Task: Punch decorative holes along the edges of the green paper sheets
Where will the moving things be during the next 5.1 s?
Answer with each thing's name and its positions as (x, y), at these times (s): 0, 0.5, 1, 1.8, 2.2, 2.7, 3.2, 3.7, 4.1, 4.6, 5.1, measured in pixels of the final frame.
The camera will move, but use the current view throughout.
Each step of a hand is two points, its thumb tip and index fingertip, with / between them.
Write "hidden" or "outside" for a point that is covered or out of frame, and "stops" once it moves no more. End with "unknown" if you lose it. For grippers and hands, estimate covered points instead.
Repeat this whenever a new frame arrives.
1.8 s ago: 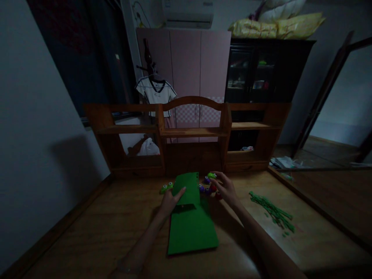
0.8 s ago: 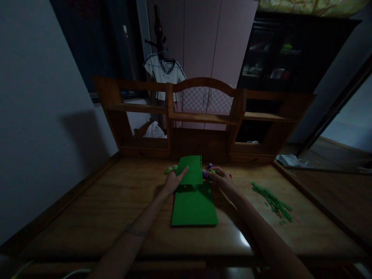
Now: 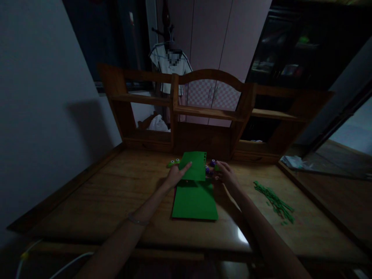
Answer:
green craft punch: (217, 168) (213, 169) (213, 170) (212, 172) (210, 172) (210, 172) (209, 172) (207, 174) stops
left hand: (191, 164)/(190, 165) (191, 164)/(191, 165) (194, 166)/(194, 169) (193, 166)/(189, 174) (193, 166)/(189, 174) (193, 166)/(188, 174) (192, 166)/(190, 172) (194, 167)/(192, 172) (196, 170)/(194, 167) stops

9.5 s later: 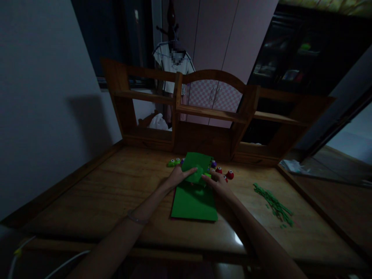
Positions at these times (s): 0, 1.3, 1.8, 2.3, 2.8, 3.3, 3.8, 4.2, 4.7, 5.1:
green paper sheet with punched edge: (196, 167) (194, 166) (195, 166) (193, 165) (194, 165) (195, 165) (187, 158) stops
green craft punch: (208, 176) (215, 170) (221, 168) (242, 165) (232, 166) (231, 166) (230, 167) (227, 167) stops
left hand: (197, 169)/(196, 166) (195, 167)/(194, 166) (195, 166)/(194, 167) (192, 164)/(191, 169) (193, 164)/(192, 170) (193, 165)/(192, 170) (185, 160)/(184, 170) stops
right hand: (205, 177)/(201, 173) (219, 167)/(212, 172) (226, 165)/(218, 170) (238, 162)/(244, 162) (229, 166)/(231, 165) (228, 167)/(230, 166) (227, 168)/(230, 166) (225, 170)/(228, 163) (226, 170)/(227, 164) (225, 171)/(226, 169)

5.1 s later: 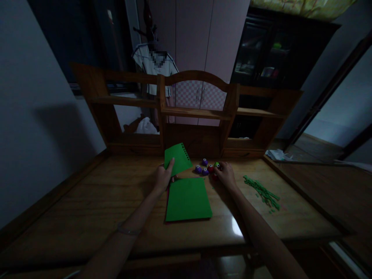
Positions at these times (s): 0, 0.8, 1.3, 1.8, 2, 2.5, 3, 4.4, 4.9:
green paper sheet with punched edge: (177, 159) (166, 155) (158, 152) (156, 153) (156, 154) (160, 154) (176, 160) (184, 158) (184, 158)
purple craft punch: hidden (175, 164) (176, 164) (181, 160) (192, 158) (197, 162) (198, 164) (191, 167) (192, 168)
right hand: (216, 167)/(217, 166) (218, 164)/(216, 163) (175, 165)/(175, 162) (178, 162)/(180, 158) (191, 157)/(192, 154) (198, 165)/(200, 160) (198, 166)/(197, 163) (194, 168)/(191, 167) (194, 169)/(191, 167)

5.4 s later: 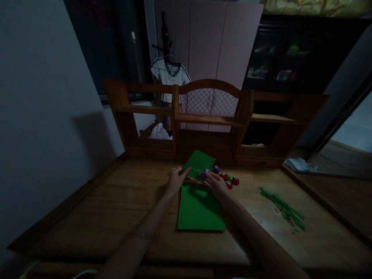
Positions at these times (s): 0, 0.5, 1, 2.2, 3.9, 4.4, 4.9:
green paper sheet with punched edge: (198, 165) (197, 164) (193, 162) (194, 162) hidden hidden (190, 165)
left hand: (191, 169)/(189, 172) (189, 168)/(188, 170) (184, 166)/(184, 170) (193, 171)/(194, 177) unknown
right hand: (208, 174)/(204, 174) (211, 173)/(209, 170) (215, 172)/(213, 170) (213, 172)/(212, 169) (208, 173)/(206, 178) (207, 172)/(206, 181) (206, 174)/(204, 182)

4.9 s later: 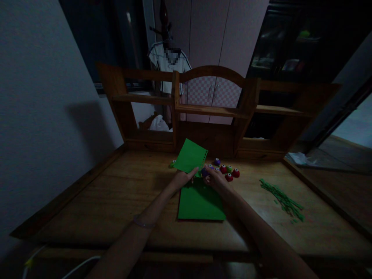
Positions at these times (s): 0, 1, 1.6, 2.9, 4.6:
green paper sheet with punched edge: (191, 157) (196, 160) (199, 162) hidden (195, 159)
right hand: (207, 166)/(205, 174) (201, 176)/(201, 174) stops

